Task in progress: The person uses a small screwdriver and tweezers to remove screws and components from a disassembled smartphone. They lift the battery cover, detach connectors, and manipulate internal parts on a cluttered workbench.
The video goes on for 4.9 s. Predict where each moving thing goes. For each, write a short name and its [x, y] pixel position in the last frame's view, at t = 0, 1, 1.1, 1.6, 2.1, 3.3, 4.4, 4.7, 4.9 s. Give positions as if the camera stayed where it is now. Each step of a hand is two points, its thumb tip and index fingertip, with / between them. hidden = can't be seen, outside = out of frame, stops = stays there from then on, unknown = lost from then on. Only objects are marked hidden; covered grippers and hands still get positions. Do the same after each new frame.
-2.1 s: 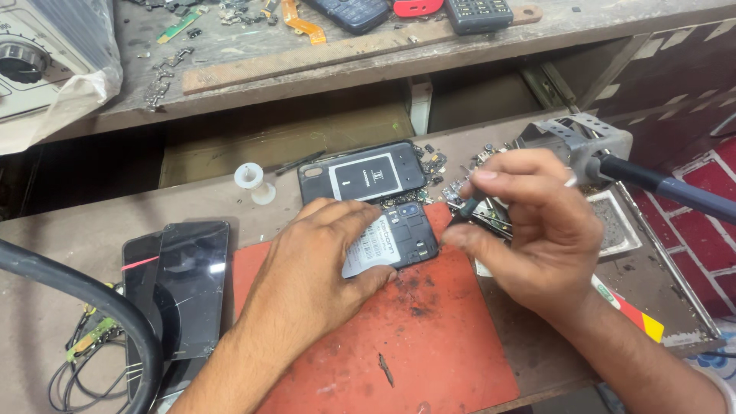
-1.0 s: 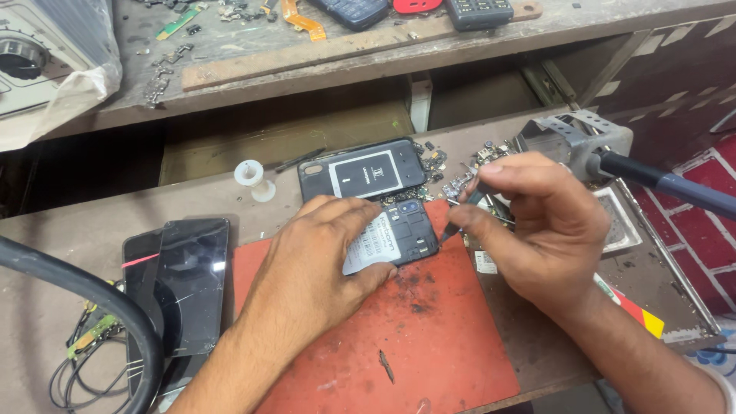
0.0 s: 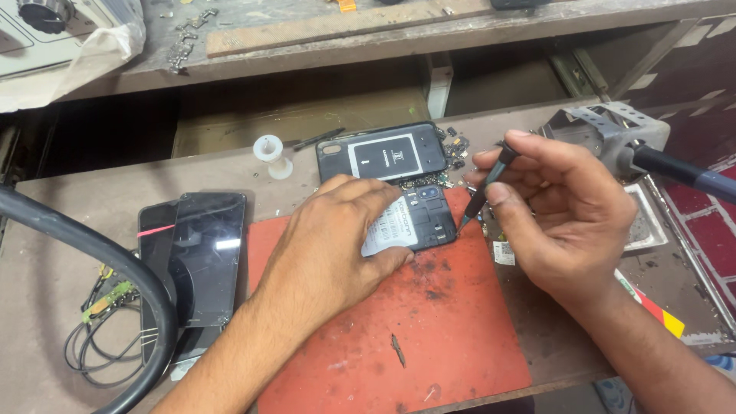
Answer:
Karbonn smartphone with white label: [401, 223] [401, 223] [401, 223] [401, 223] [401, 223] [401, 223] [387, 230] [397, 218] [404, 203]
black and blue precision screwdriver: [485, 187] [490, 198] [484, 194] [522, 189] [494, 251] [446, 143] [529, 145] [492, 170] [514, 151]
left hand: [400, 260]/[393, 196] [399, 259]/[395, 195] [400, 259]/[396, 195] [398, 258]/[394, 197] [399, 260]/[392, 197] [402, 259]/[395, 192] [374, 222]/[378, 193] [377, 205]/[384, 187] [369, 193]/[381, 177]
right hand: [498, 193]/[515, 143] [497, 211]/[517, 162] [480, 217]/[505, 154] [515, 203]/[493, 162] [467, 245]/[446, 218] [440, 147]/[427, 116] [486, 123]/[475, 127] [446, 183]/[441, 163] [465, 166]/[454, 155]

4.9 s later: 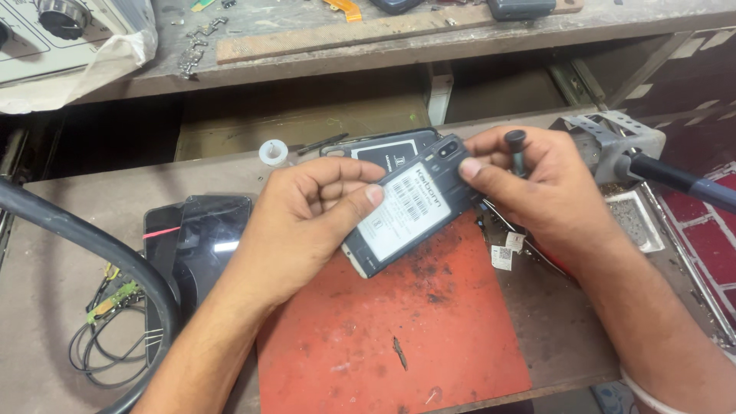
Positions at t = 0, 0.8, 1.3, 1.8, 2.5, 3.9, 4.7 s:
Karbonn smartphone with white label: [408, 206] [424, 179] [423, 183] [405, 170] stops
black and blue precision screwdriver: [517, 155] [533, 136] [535, 138] [532, 114] [484, 179] [497, 192] [497, 192]
metal tweezers: hidden [515, 231] [515, 231] [515, 231] hidden hidden [519, 133]
left hand: [374, 195]/[386, 179] [334, 172]/[372, 175] [340, 176]/[376, 179] [358, 179]/[366, 148] [365, 186]/[372, 145] stops
right hand: [469, 170]/[458, 159] [493, 146]/[486, 137] [495, 144]/[487, 138] [518, 136]/[502, 105] [493, 190]/[513, 182] [506, 218]/[521, 219] [534, 156]/[547, 158]

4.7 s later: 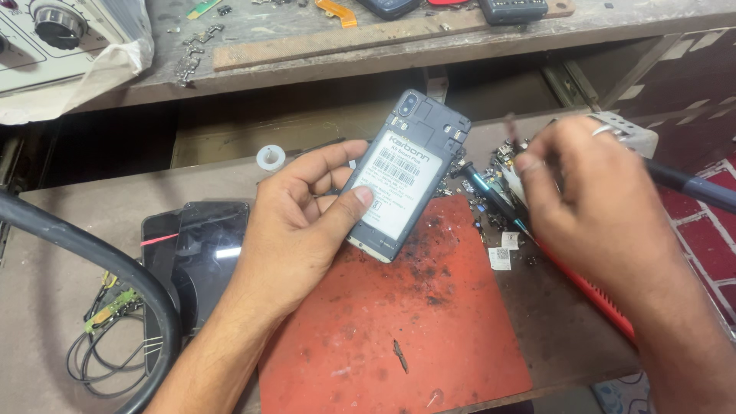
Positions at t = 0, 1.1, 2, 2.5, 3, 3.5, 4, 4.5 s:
Karbonn smartphone with white label: [405, 176] [380, 207] [402, 211] [414, 219] [418, 225] [419, 226] [421, 230] [422, 232]
metal tweezers: [514, 138] [541, 140] [580, 171] [575, 185] [571, 187] [584, 202] [585, 213] [560, 193]
left hand: [365, 195]/[366, 148] [414, 232]/[385, 148] [401, 226]/[406, 178] [402, 239]/[407, 197] [399, 242]/[413, 205] [396, 243]/[413, 205] [393, 247]/[418, 209] [386, 248]/[428, 203]
right hand: [528, 160]/[541, 162] [511, 158]/[523, 130] [536, 175]/[540, 120] [522, 192]/[526, 174] [513, 194]/[524, 195] [512, 202]/[531, 196] [509, 208]/[532, 203] [504, 205]/[518, 201]

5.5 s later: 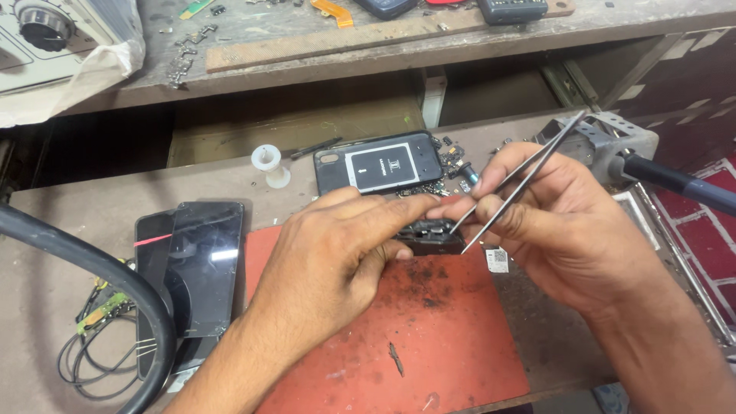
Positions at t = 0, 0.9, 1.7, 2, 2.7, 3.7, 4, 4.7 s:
Karbonn smartphone with white label: [421, 236] [390, 215] [394, 246] [388, 247] [403, 264] stops
metal tweezers: [521, 182] hidden [498, 198] [499, 192] [494, 197] [504, 195] [502, 184] [496, 181]
left hand: [404, 252]/[435, 199] [391, 215]/[389, 169] [369, 188]/[416, 152] [358, 186]/[414, 146] [383, 211]/[422, 168] [391, 200]/[432, 172] [394, 209]/[435, 180] [394, 205]/[437, 185]
right hand: [490, 199]/[487, 187] [443, 214]/[458, 146] [418, 219]/[436, 164] [411, 236]/[433, 157] [414, 233]/[431, 168] [438, 190]/[438, 166] [443, 193]/[448, 183] [441, 192]/[451, 188]

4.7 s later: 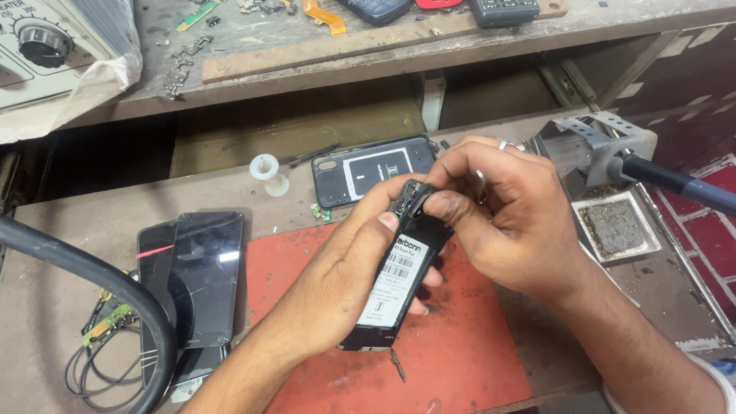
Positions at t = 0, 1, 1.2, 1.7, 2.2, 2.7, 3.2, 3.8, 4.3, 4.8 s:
Karbonn smartphone with white label: [396, 267] [364, 238] [323, 211] [338, 217] [345, 221] [354, 226] [357, 228] [360, 231] [364, 235] [365, 237]
black and blue precision screwdriver: [486, 201] [486, 201] [486, 201] [486, 201] [488, 191] [495, 177] [477, 206] [459, 234] stops
metal tweezers: [483, 184] [464, 142] [434, 218] [423, 225] stops
left hand: [386, 209]/[429, 188] [328, 177]/[373, 141] [274, 157]/[310, 107] [294, 167]/[327, 114] [304, 168]/[337, 118] [311, 174]/[344, 129] [312, 176]/[347, 129] [318, 181]/[346, 136] [323, 188]/[355, 147] [322, 185]/[353, 149]
right hand: [432, 196]/[441, 191] [466, 166]/[453, 149] [447, 227]/[434, 208] [509, 177]/[521, 170] [493, 197]/[508, 187] [480, 198]/[543, 114] [459, 229]/[535, 158] [433, 260]/[498, 191] [454, 257]/[497, 196] [461, 247]/[509, 209]

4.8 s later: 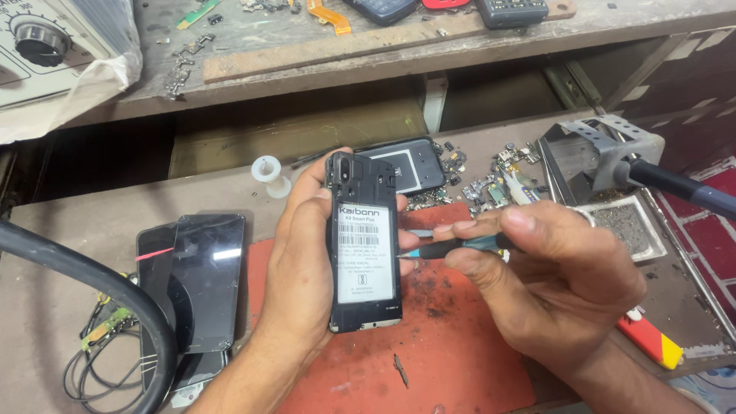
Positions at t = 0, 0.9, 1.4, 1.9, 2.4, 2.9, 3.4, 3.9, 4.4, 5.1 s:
black and blue precision screwdriver: [466, 246] [466, 247] [460, 241] [469, 229] [467, 220] [466, 220] [463, 219] [466, 226] [468, 220] [537, 200]
right hand: [463, 254]/[513, 217] [470, 256]/[503, 209] [461, 253]/[503, 207] [463, 249]/[511, 188] [464, 238]/[511, 173] [466, 228]/[513, 166] [478, 223]/[505, 177] [480, 236]/[515, 190] [489, 229]/[522, 174] [527, 223]/[548, 163]

